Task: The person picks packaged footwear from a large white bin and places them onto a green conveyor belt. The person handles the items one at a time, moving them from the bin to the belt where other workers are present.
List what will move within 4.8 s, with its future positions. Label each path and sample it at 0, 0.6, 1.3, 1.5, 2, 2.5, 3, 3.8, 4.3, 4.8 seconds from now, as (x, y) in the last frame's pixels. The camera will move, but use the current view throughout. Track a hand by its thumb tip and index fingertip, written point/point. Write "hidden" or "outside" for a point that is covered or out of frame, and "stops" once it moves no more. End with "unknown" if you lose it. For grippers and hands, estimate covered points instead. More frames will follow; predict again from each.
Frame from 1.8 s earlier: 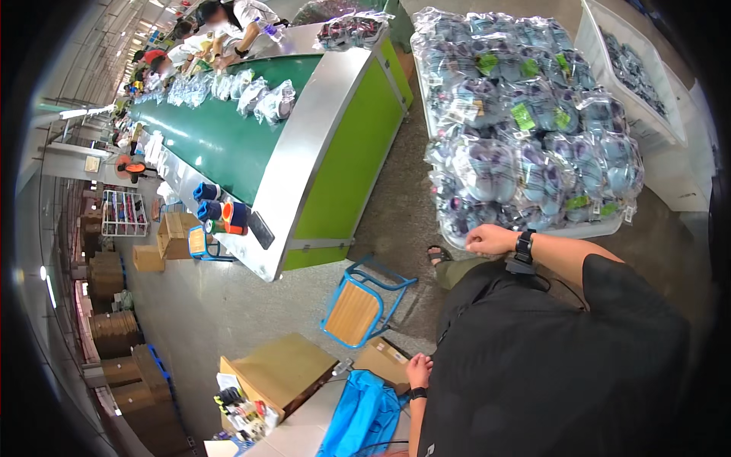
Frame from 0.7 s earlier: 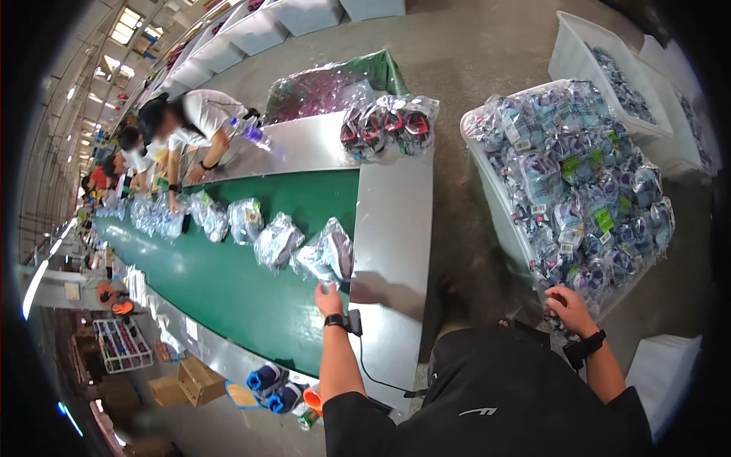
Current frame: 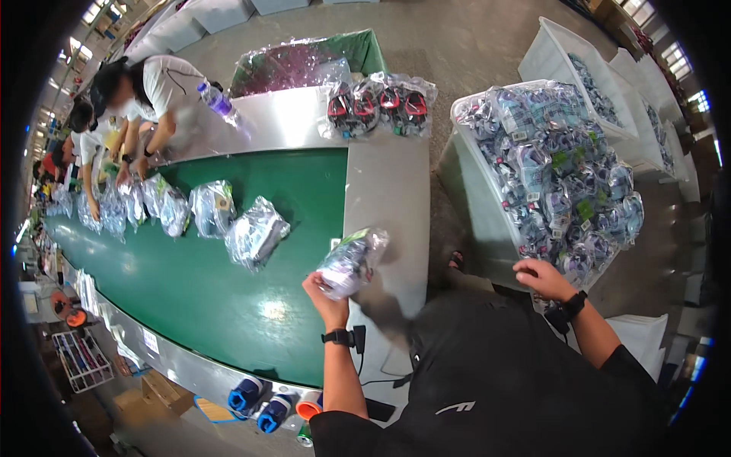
bagged pair of light blue shoes: (352, 262) (374, 264) (528, 271) (547, 257) (586, 143) (602, 144) stops
bagged pair of light blue shoes: (256, 233) (256, 233) (256, 233) (256, 233) (256, 233) (256, 233) (256, 233) (300, 238) (320, 233) (384, 271)
left hand: (341, 284)/(321, 273) (366, 283)/(342, 275) (503, 271)/(500, 222) (540, 244)/(532, 203) (429, 219)/(418, 210) (352, 294)/(345, 284) (360, 273)/(354, 269) (285, 242)/(260, 238) (318, 252)/(298, 252) (371, 290)/(337, 292)
right hand: (521, 277)/(518, 270) (506, 273)/(501, 264) (540, 232)/(523, 229) (554, 225)/(541, 227) (605, 151)/(600, 156) (585, 159)/(579, 159) (590, 159)/(583, 161) (562, 200)/(556, 202) (543, 209)/(536, 212) (522, 206)/(515, 208)

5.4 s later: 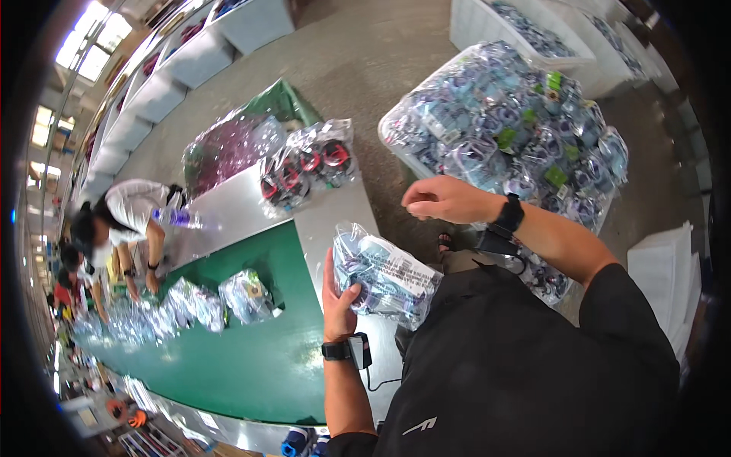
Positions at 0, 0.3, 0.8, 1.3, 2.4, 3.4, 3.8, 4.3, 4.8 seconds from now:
bagged pair of light blue shoes: (386, 276) (425, 269) (458, 132) (506, 56) stops
bagged pair of light blue shoes: (248, 297) (248, 297) (248, 297) (248, 297) (248, 297) (324, 289) (361, 278) (409, 265) (416, 201)
left hand: (360, 287)/(336, 251) (412, 279)/(378, 214) (370, 243)/(361, 232) (345, 298)/(337, 291) (341, 306)/(333, 301) (323, 309)/(306, 311) (358, 299)/(329, 296) (377, 266)/(374, 236) (353, 253)/(350, 240)
right hand: (413, 210)/(409, 207) (405, 231)/(399, 218) (492, 97)/(491, 112) (521, 60)/(515, 67) (481, 177)/(477, 186) (489, 220)/(486, 222) (458, 221)/(456, 224) (407, 190)/(406, 200) (453, 147)/(450, 156)

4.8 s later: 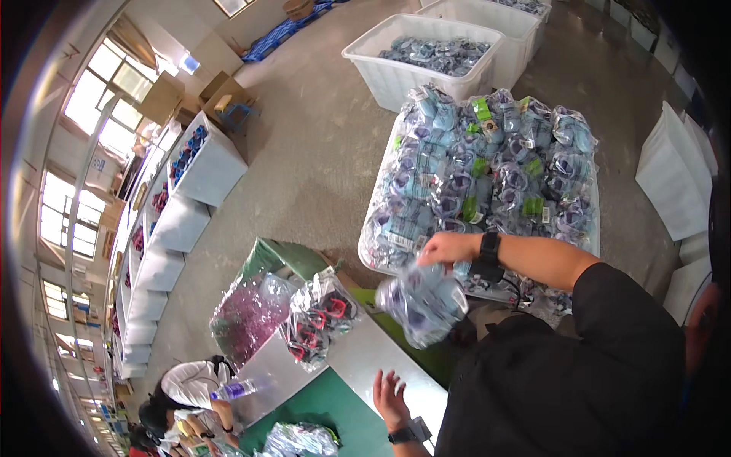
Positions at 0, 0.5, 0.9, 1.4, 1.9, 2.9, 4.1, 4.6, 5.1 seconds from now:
bagged pair of light blue shoes: (421, 303) (428, 147) stops
bagged pair of light blue shoes: (314, 441) (314, 441) (314, 441) (326, 429) (343, 428) (361, 405) (426, 389) (399, 348) (389, 368)
bagged pair of light blue shoes: (283, 440) (283, 440) (283, 440) (283, 440) (283, 440) (283, 440) (370, 430) (376, 431) (376, 428)
left hand: (386, 384)/(380, 371) (401, 416)/(397, 408) (417, 418)/(411, 414) (342, 429)/(330, 435) (384, 429)/(374, 435) (371, 411)/(366, 413) (412, 421)/(413, 409) (407, 432)/(415, 429) (418, 423)/(399, 431)
right hand: (421, 263)/(425, 267) (440, 156)/(439, 166) (437, 204)/(438, 209) (490, 244)/(487, 246) (497, 271)/(497, 272) (481, 283)/(482, 281) (410, 379)/(409, 372) (393, 329)/(386, 329) (386, 353)/(381, 353)

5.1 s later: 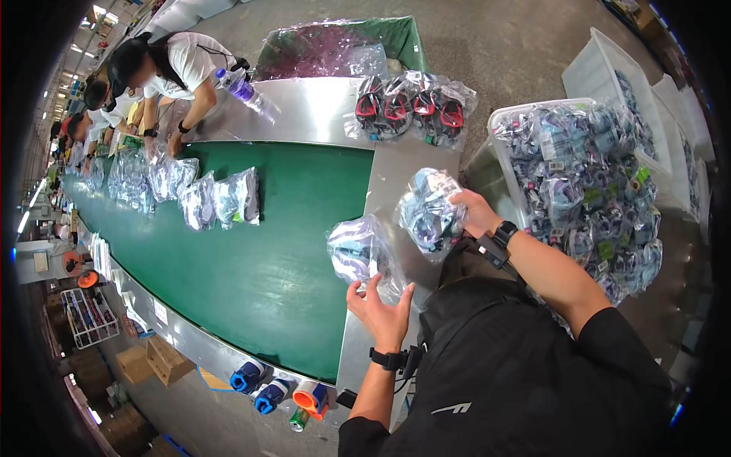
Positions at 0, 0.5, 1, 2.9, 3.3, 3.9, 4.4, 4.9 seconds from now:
bagged pair of light blue shoes: (431, 211) (436, 218) (441, 217) (420, 225) (433, 235) (464, 235) (556, 220) (612, 238)
bagged pair of light blue shoes: (360, 251) (351, 247) (358, 256) (378, 279) (382, 269) (391, 268) (452, 226) (563, 179)
left hand: (406, 287)/(378, 277) (328, 263)/(326, 261) (313, 275)/(312, 272) (374, 300)/(364, 298) (371, 279)/(368, 275) (398, 292)/(378, 275) (451, 234)/(443, 212) (588, 172)/(582, 166)
right hand: (453, 196)/(442, 192) (454, 204)/(448, 204) (449, 188)/(452, 166) (450, 207)/(457, 195) (446, 238)/(451, 218) (494, 235)/(484, 220) (583, 242)/(576, 231) (623, 260)/(619, 253)

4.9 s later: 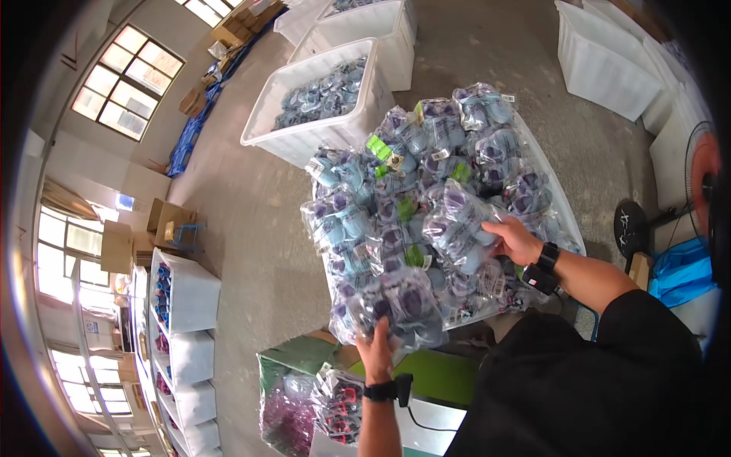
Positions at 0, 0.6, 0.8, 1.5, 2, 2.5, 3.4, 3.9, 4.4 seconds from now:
bagged pair of light blue shoes: (460, 226) (411, 181) stops
bagged pair of light blue shoes: (396, 311) (368, 197) stops
bagged pair of light blue shoes: outside outside outside outside (413, 443) (419, 440) (444, 450) (414, 449) (454, 417)
left hand: (382, 320)/(378, 314) (363, 276)/(356, 269) (374, 350)/(370, 345) outside outside outside outside (429, 455)/(419, 456) (437, 440)/(408, 419)
right hand: (486, 223)/(477, 222) (463, 226)/(461, 221) (467, 250)/(465, 251) (467, 348)/(460, 343) (470, 369)/(461, 360) (479, 368)/(468, 359) (487, 368)/(475, 362) (464, 382)/(453, 374) (422, 398)/(427, 392)

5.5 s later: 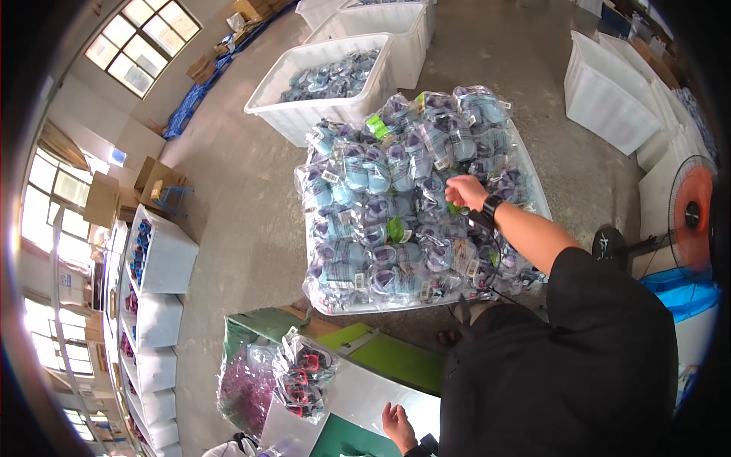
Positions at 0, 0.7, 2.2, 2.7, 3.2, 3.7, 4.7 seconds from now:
bagged pair of light blue shoes: outside outside (396, 429) (434, 382) (479, 220) (490, 134) (483, 135)
left hand: (400, 407)/(390, 403) (381, 433)/(369, 438) (405, 435)/(392, 436) (414, 396)/(402, 369) (417, 357)/(405, 348) (432, 375)/(420, 371) (416, 401)/(406, 398)
right hand: (451, 180)/(450, 186) (452, 257)/(451, 258) (436, 335)/(434, 332) (417, 360)/(414, 354) (504, 196)/(493, 200) (507, 149)/(505, 161) (505, 185)/(504, 189)

